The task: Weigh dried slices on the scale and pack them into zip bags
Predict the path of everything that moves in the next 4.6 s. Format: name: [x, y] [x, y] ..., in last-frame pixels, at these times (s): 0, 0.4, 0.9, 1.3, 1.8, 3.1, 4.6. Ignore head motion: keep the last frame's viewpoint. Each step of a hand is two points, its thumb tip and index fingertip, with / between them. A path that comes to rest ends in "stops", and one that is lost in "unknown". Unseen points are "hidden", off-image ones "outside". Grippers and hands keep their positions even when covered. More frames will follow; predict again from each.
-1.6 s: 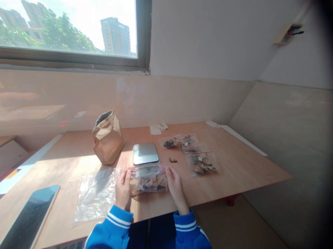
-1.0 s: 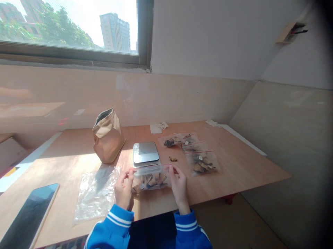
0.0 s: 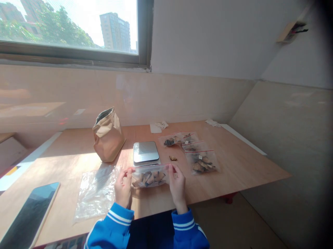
left hand: [131, 171]/[134, 171] [134, 171]/[133, 171] [134, 172]/[134, 173] [133, 172]/[134, 171] [132, 172]/[132, 172] [139, 176]/[140, 174] [143, 177]/[143, 175]
right hand: [171, 166]/[166, 168] [166, 168]/[164, 167] [167, 168]/[166, 168] [166, 168]/[166, 164] [162, 170]/[160, 168] [160, 171]/[158, 168] [155, 176]/[153, 175]

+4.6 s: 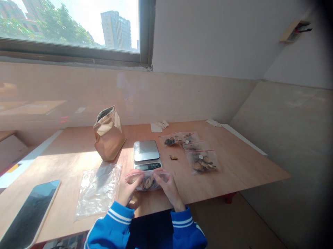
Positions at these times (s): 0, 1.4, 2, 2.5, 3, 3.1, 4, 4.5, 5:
clear zip bag of dried slices: [148, 181] [145, 182] [145, 182] [143, 183] [146, 183] [148, 181] [173, 142] stops
brown paper pouch with red label: [109, 136] [109, 136] [109, 136] [109, 136] [109, 136] [109, 136] [109, 136] [109, 136] [120, 144]
dried brown slice: [173, 158] [173, 158] [173, 158] [173, 158] [173, 158] [173, 158] [173, 158] [165, 156] hidden
left hand: [144, 176]/[144, 174] [143, 177]/[142, 176] [143, 177]/[143, 177] [139, 174]/[141, 174] [123, 171]/[142, 176] [120, 171]/[143, 172] [124, 172]/[137, 173] [113, 154]/[93, 146] [113, 156]/[111, 153]
right hand: [155, 174]/[153, 174] [148, 175]/[148, 174] [146, 175]/[146, 176] [152, 172]/[148, 175] unknown

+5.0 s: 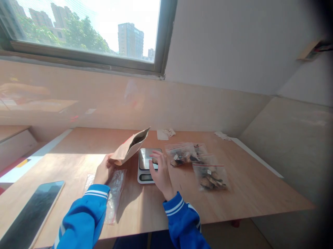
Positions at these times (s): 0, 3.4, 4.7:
right hand: [153, 162]/[150, 157] [137, 163]/[127, 163] [153, 152]/[151, 151]

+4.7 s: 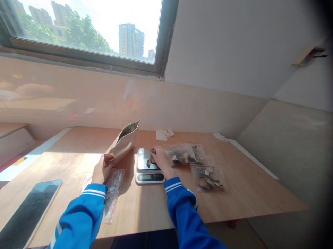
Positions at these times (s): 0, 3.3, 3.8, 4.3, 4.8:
brown paper pouch with red label: [123, 144] [128, 162] [128, 162] [127, 158] hidden

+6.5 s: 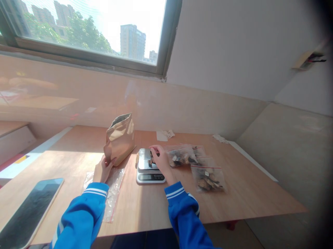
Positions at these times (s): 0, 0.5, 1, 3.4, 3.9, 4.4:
brown paper pouch with red label: [120, 141] [120, 141] [120, 141] [133, 160] [134, 160] [127, 157]
right hand: [153, 149]/[149, 149] [129, 164]/[127, 161] [132, 160]/[128, 159] unknown

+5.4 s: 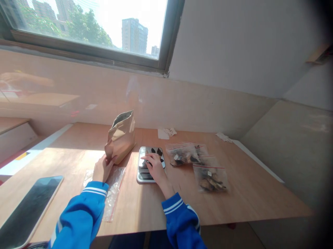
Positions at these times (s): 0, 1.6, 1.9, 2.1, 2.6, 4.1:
right hand: [148, 161]/[140, 159] [160, 160]/[157, 156] [164, 158]/[161, 155] [166, 157]/[163, 155] [167, 159]/[170, 157] [171, 163]/[166, 164]

